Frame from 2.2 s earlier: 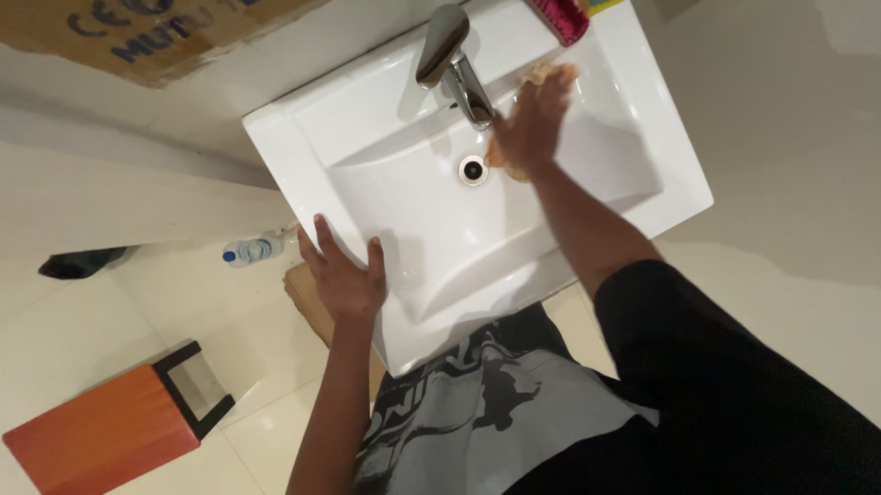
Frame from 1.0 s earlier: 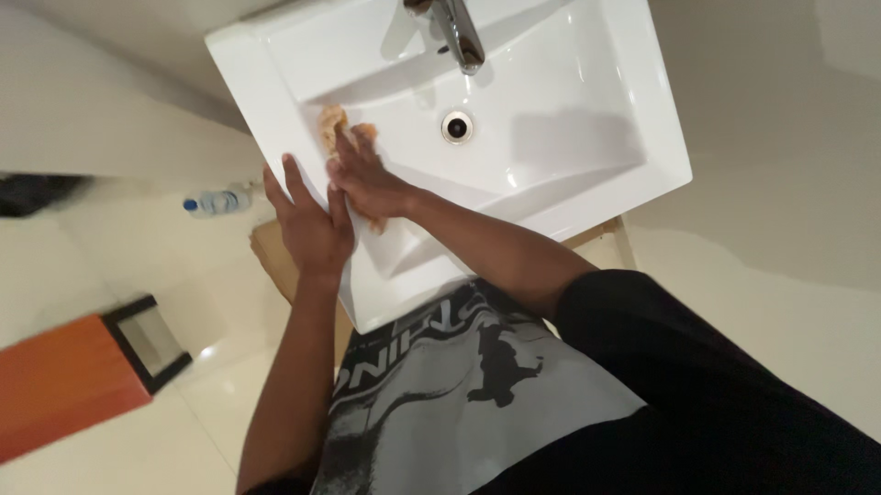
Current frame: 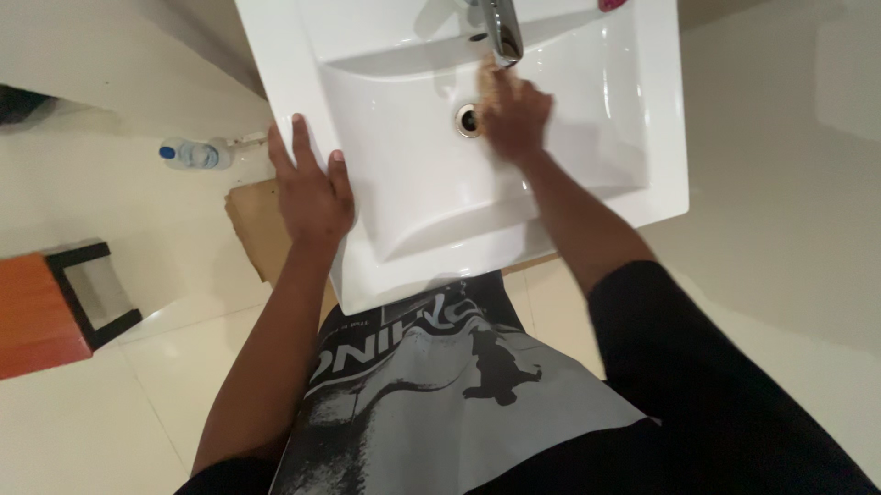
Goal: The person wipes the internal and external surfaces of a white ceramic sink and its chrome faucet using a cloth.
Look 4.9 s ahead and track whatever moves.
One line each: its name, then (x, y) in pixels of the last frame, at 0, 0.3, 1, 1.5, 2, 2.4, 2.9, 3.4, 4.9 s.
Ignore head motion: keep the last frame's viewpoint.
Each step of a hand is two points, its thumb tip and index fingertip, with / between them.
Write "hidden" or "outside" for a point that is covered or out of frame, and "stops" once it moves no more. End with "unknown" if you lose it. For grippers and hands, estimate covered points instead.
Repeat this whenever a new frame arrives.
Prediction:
orange and white cloth: (493, 94) (360, 105) (441, 220) (666, 153) (631, 46) (640, 181) (633, 85) (656, 187) (479, 237)
left hand: (333, 151)/(291, 116) (332, 148)/(291, 112) (386, 197)/(342, 147) (418, 201)/(379, 166) (381, 207)/(340, 194) (406, 211)/(357, 197) (520, 213)/(481, 180) (421, 221)/(363, 192) (411, 270)/(397, 212)
right hand: (487, 106)/(499, 74) (360, 136)/(371, 94) (448, 240)/(444, 222) (631, 176)/(672, 138) (604, 94)/(633, 33) (619, 214)/(649, 161) (610, 124)/(653, 75) (654, 180)/(639, 182) (454, 265)/(474, 249)

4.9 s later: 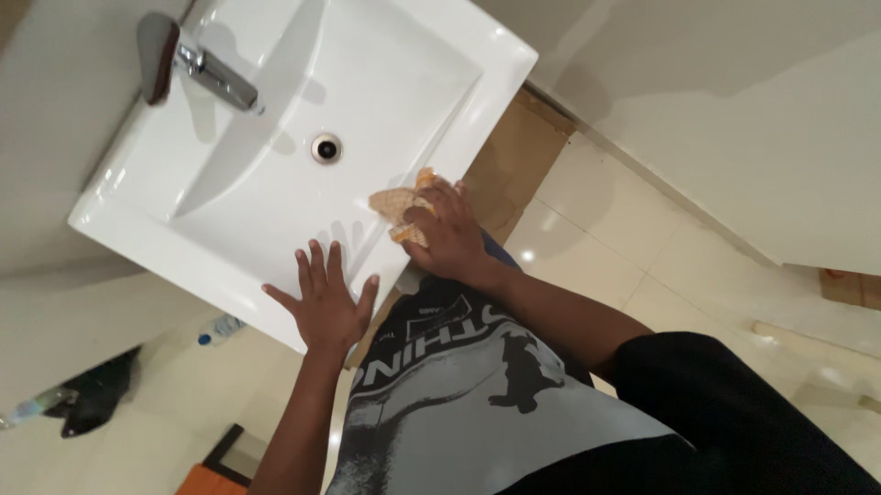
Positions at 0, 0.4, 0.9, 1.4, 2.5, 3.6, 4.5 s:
orange and white cloth: (405, 206) (442, 127) (433, 55) outside (457, 96) (504, 80) (407, 246)
left hand: (377, 277)/(333, 243) (443, 206)/(409, 158) (435, 209)/(396, 165) (434, 220)/(396, 180) (431, 209)/(409, 161) (438, 254)/(393, 197) (358, 247)/(320, 208)
right hand: (406, 244)/(409, 219) (427, 173)/(440, 120) (436, 87)/(456, 27) (348, 3)/outside (437, 132)/(475, 95) (463, 92)/(510, 76) (392, 290)/(362, 272)

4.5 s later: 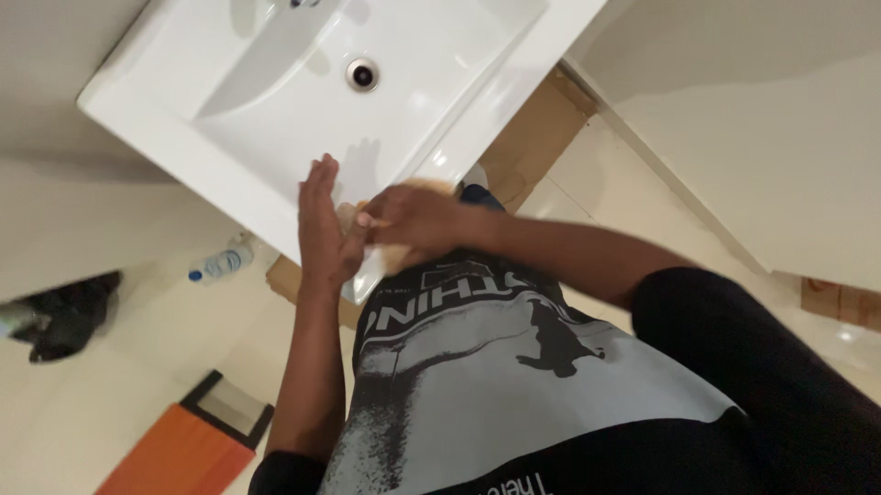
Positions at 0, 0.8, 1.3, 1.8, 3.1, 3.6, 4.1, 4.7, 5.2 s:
orange and white cloth: (413, 220) (370, 229) (286, 215) (176, 121) (302, 170) (405, 148) (364, 185) (464, 64) (379, 100)
left hand: (366, 212)/(333, 163) (247, 275)/(236, 228) (272, 272)/(238, 246) (329, 225)/(254, 224) (344, 235)/(272, 209) (346, 230)/(285, 208) (344, 232)/(277, 209) (346, 209)/(301, 203) (371, 194)/(323, 196)
right hand: (389, 261)/(362, 237) (387, 268)/(348, 264) (265, 238)/(262, 219) (163, 135)/(112, 105) (301, 221)/(293, 173) (413, 154)/(427, 133) (382, 200)/(389, 191) (490, 78)/(471, 58) (407, 134)/(385, 106)

